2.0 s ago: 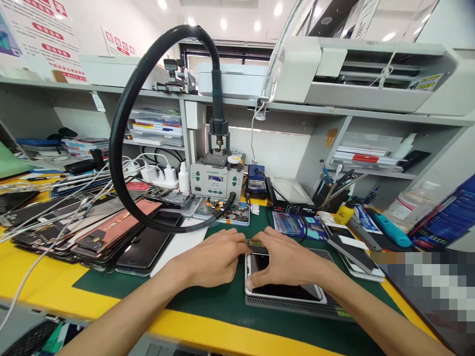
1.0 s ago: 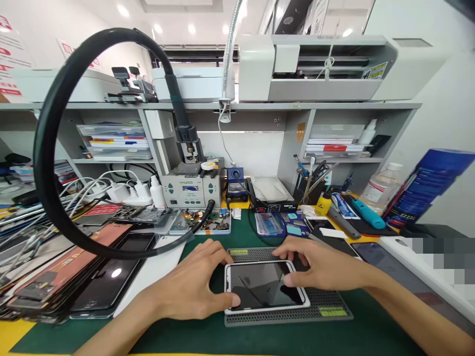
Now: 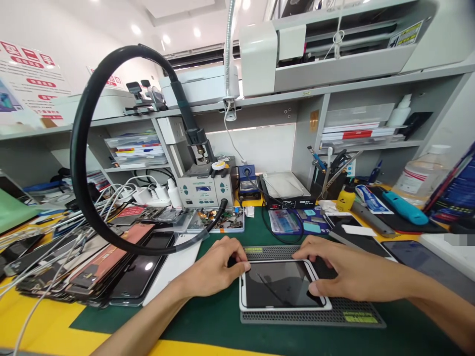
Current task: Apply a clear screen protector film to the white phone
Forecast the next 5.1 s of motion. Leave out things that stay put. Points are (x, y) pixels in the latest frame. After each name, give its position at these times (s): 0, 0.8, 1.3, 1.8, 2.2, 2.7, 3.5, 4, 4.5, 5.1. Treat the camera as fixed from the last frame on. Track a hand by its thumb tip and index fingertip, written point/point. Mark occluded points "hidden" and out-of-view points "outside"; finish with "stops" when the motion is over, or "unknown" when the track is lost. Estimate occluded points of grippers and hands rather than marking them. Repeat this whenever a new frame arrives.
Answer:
left hand: (251, 263)/(244, 266) (255, 279)/(246, 266) (260, 283)/(245, 265) (263, 268)/(246, 266) (261, 261)/(245, 266) (262, 260)/(246, 267) (270, 256)/(246, 262) (251, 262)/(247, 269) (249, 260)/(249, 269) (259, 278)/(248, 264)
right hand: (311, 288)/(295, 262) (313, 285)/(296, 263) (314, 288)/(297, 265) (305, 269)/(296, 269) (302, 262)/(301, 272) (301, 256)/(300, 268) (300, 270)/(298, 266) (278, 269)/(293, 263) (277, 252)/(294, 266) (284, 257)/(283, 265)

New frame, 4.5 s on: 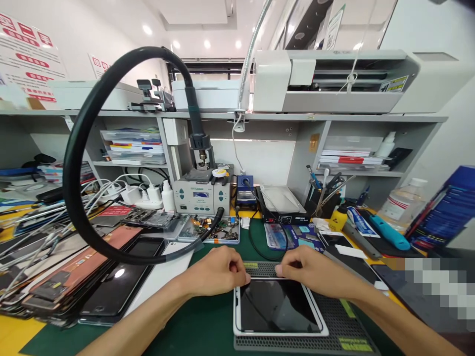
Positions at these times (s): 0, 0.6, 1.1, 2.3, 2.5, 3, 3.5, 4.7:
left hand: (245, 277)/(244, 286) (257, 298)/(243, 281) (251, 271)/(239, 284) (257, 276)/(239, 281) (255, 275)/(239, 281) (243, 275)/(242, 284) (241, 279)/(243, 286) (260, 279)/(242, 281)
right hand: (275, 269)/(291, 285) (281, 275)/(280, 283) (283, 272)/(280, 281) (270, 273)/(283, 281) (267, 272)/(283, 280) (273, 275)/(280, 281) (262, 272)/(280, 280) (296, 280)/(297, 284)

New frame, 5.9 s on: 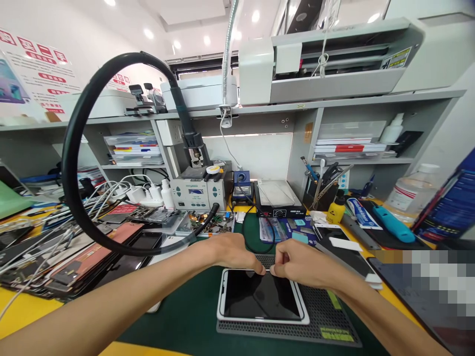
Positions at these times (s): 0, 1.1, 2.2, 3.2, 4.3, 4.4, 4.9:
left hand: (269, 276)/(240, 263) (254, 266)/(231, 272) (234, 314)/(230, 271) (233, 316)/(226, 270) (227, 275)/(235, 277) (229, 274)/(234, 277) (236, 271)/(234, 276)
right hand: (277, 272)/(282, 272) (289, 276)/(283, 275) (267, 267)/(274, 267) (266, 271)/(270, 276) (273, 280)/(276, 281) (273, 280)/(275, 281) (274, 278)/(272, 279)

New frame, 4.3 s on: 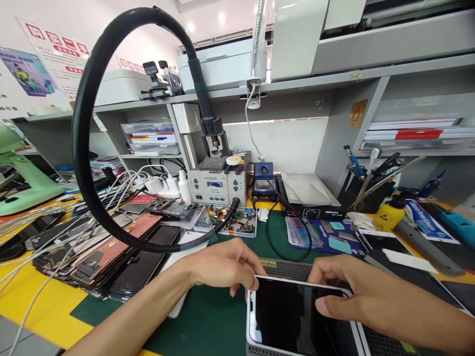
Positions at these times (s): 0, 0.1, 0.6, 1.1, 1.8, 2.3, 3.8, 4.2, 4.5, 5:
white phone with screen protector: (303, 318) (303, 318) (302, 316) (305, 318) (303, 317) (301, 314) (294, 284) (289, 239) (287, 245) (286, 250)
left hand: (259, 291)/(268, 293) (261, 290)/(266, 293) (269, 286)/(266, 292) (284, 288)/(261, 285) (294, 288)/(259, 280) (293, 284)/(259, 283) (278, 243)/(261, 257) (272, 239)/(271, 246) (264, 232)/(265, 247) (260, 225)/(266, 252)
right hand: (317, 303)/(319, 302) (317, 303)/(318, 303) (319, 301)/(317, 301) (319, 300)/(312, 296) (313, 298)/(307, 298) (318, 301)/(302, 291) (323, 262)/(297, 246) (327, 237)/(306, 216) (316, 266)/(294, 236) (310, 282)/(299, 266)

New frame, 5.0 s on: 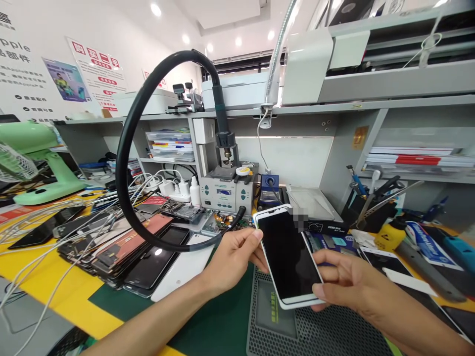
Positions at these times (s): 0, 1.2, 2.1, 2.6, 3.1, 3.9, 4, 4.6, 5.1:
white phone with screen protector: (288, 256) (280, 270) (278, 258) (255, 253) (259, 262) (264, 268) (263, 268) (261, 264) (258, 259)
small folded white cloth: (410, 283) (410, 283) (410, 283) (410, 283) (407, 281) (303, 263) (295, 266) (284, 271) (289, 264)
left hand: (265, 231)/(270, 257) (257, 223)/(251, 266) (288, 251)/(291, 251) (257, 229)/(272, 243) (262, 234)/(279, 252) (260, 230)/(291, 269) (260, 229)/(290, 266) (281, 258)/(276, 260) (267, 237)/(275, 251)
right hand: (308, 286)/(299, 272) (295, 295)/(307, 306) (301, 267)/(293, 284) (393, 247)/(397, 253) (400, 266)/(397, 263) (305, 255)/(300, 259) (296, 258)/(294, 263) (283, 259)/(293, 271) (279, 261)/(298, 301)

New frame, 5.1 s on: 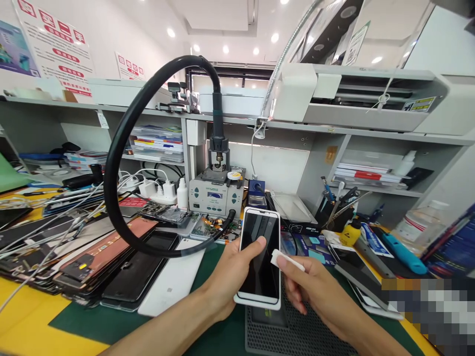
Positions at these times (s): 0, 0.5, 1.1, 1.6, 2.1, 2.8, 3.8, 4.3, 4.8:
white phone with screen protector: (259, 257) (252, 250) (268, 274) (275, 283) (272, 285) (277, 291) (269, 260) (265, 248) (260, 265)
small folded white cloth: (285, 260) (280, 283) (297, 261) (310, 250) (310, 248) (309, 253) (316, 245) (302, 265) (286, 282)
left hand: (267, 237)/(273, 249) (255, 226)/(269, 240) (278, 244)/(290, 263) (287, 256)/(297, 273) (260, 240)/(306, 309) (271, 251)/(312, 293) unknown
right hand: (277, 258)/(292, 292) (266, 281)/(288, 311) (289, 254)/(282, 250) (302, 244)/(292, 250) (306, 243)/(305, 263) (302, 246)/(306, 268) (312, 238)/(319, 262) (295, 255)/(295, 271) (271, 277)/(287, 310)

